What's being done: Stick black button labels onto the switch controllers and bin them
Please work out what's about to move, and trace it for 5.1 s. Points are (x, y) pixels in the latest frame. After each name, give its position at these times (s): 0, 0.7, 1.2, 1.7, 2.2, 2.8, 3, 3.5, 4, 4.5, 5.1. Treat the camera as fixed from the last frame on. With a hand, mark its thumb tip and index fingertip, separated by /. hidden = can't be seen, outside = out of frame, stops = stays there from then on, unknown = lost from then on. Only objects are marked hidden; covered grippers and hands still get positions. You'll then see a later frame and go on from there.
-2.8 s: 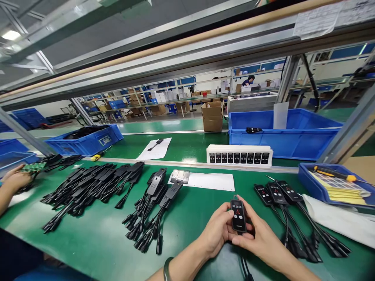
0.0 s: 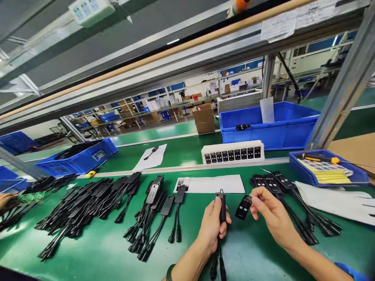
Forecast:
black switch controller with cables: (221, 208) (241, 218) (243, 218) (244, 220) (244, 221) (235, 214) (236, 216) (246, 193) (261, 183) stops
black switch controller with cables: (180, 194) (180, 194) (180, 194) (180, 194) (180, 194) (180, 194) (180, 194) (180, 194) (180, 194) (180, 194) (189, 187)
black button label: (243, 207) (242, 214) (243, 215) (244, 217) (243, 219) (235, 212) (236, 213) (245, 191) hidden hidden hidden
black button label: hidden hidden hidden hidden hidden hidden hidden hidden (187, 188) (186, 183) (240, 201)
left hand: (219, 195)/(227, 207) (252, 236)/(245, 207) (252, 232)/(247, 207) (252, 233)/(247, 208) (247, 224)/(249, 212) (232, 206)/(238, 202) (239, 211)/(240, 205) (231, 204)/(230, 191) (231, 209)/(221, 191) (230, 212)/(224, 189) (189, 194)/(186, 189)
right hand: (252, 197)/(251, 202) (242, 203)/(245, 205) (241, 205)/(245, 207) (241, 205)/(246, 207) (241, 206)/(243, 198) (236, 224)/(231, 191) (239, 212)/(231, 194) (247, 199)/(243, 182) (226, 183)/(221, 180) (187, 173)/(188, 176) (249, 194)/(250, 194)

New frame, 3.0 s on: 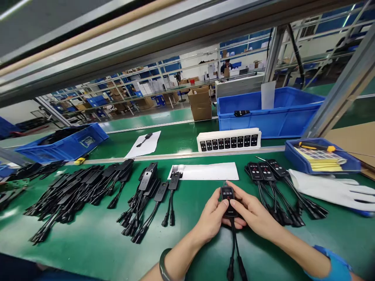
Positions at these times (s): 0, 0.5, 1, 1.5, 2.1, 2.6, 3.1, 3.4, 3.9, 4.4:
black switch controller with cables: (229, 202) (240, 180) (255, 171) stops
black switch controller with cables: (174, 181) (174, 181) (174, 181) (174, 181) (183, 175) (226, 196) (234, 201) stops
black button label: (229, 200) (239, 179) hidden hidden hidden hidden hidden hidden hidden hidden
black button label: hidden hidden (180, 175) (179, 170) (234, 189) (239, 194) (236, 200) stops
white label backing strip: (203, 172) (203, 172) (203, 174) (210, 175) (207, 172) stops
left hand: (232, 198)/(233, 191) (224, 191)/(224, 178) (224, 195)/(215, 178) (223, 198)/(218, 177) (183, 181)/(180, 176) (236, 206)/(232, 196) (244, 215)/(237, 198) stops
right hand: (232, 198)/(224, 181) (240, 186)/(238, 170) (220, 171)/(216, 168) (180, 160)/(182, 163) (243, 182)/(244, 181) (241, 184)/(242, 186) (235, 190)/(236, 191) stops

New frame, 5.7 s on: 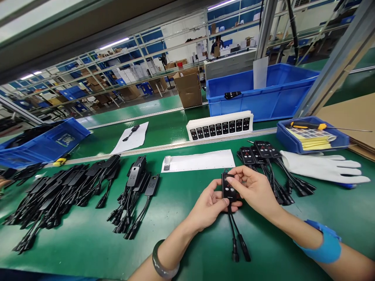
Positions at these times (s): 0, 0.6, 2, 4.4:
black switch controller with cables: (231, 188) (231, 188) (220, 176) hidden
black switch controller with cables: (152, 185) (152, 185) (152, 185) (213, 186)
black button label: (231, 187) (231, 187) (220, 175) hidden
left hand: (236, 198)/(230, 186) (238, 200)/(231, 188) (212, 175)/(218, 167) (223, 199)/(219, 175)
right hand: (228, 178)/(229, 176) (227, 177)/(230, 175) (223, 185)/(221, 164) unknown

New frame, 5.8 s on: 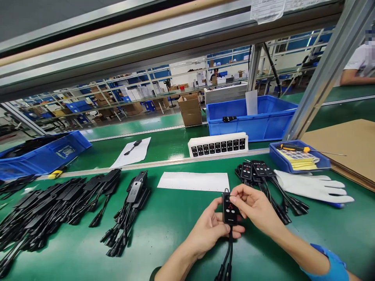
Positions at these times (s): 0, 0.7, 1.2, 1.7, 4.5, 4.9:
black switch controller with cables: (230, 209) (232, 212) (229, 212) (223, 208) (221, 203) (258, 164)
black button label: (231, 208) (233, 211) (230, 211) (223, 207) (218, 205) (259, 163)
left hand: (236, 229)/(230, 203) (240, 225)/(232, 205) (237, 225)/(230, 208) (220, 202)/(225, 200) (221, 207)/(222, 194) (224, 203)/(225, 199)
right hand: (230, 197)/(232, 200) (230, 199)/(232, 200) (229, 197)/(230, 189) (222, 218)/(219, 187) (222, 217)/(219, 192) (255, 167)/(256, 153)

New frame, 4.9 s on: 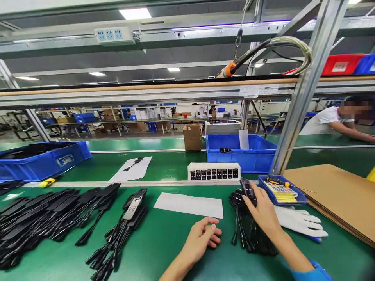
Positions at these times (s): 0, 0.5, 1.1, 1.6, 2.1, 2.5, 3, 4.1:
white label backing strip: (189, 205) (189, 207) (191, 179) hidden hidden hidden hidden hidden
white sheet of black button labels: (214, 174) (214, 174) (214, 174) (214, 174) (215, 174) (214, 171) (201, 252) outside
left hand: (218, 225)/(219, 224) (205, 226)/(211, 224) (206, 229)/(213, 227) (206, 231)/(213, 228) (208, 230)/(215, 228) (209, 230)/(214, 229) outside/(168, 263) outside
right hand: (245, 195)/(247, 182) (224, 203)/(218, 198) (206, 185)/(211, 191) (238, 147)/(227, 153) (209, 174)/(209, 165) (213, 163)/(213, 163) (183, 256)/(187, 265) outside

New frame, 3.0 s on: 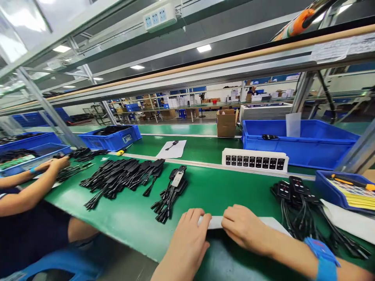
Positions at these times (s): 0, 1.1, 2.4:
white sheet of black button labels: (241, 225) (248, 268) (245, 259)
left hand: (203, 241)/(212, 224) (196, 254)/(199, 256) (250, 272)/(237, 257)
right hand: (224, 223)/(227, 231) (237, 269)/(235, 280) (263, 273)/(263, 276)

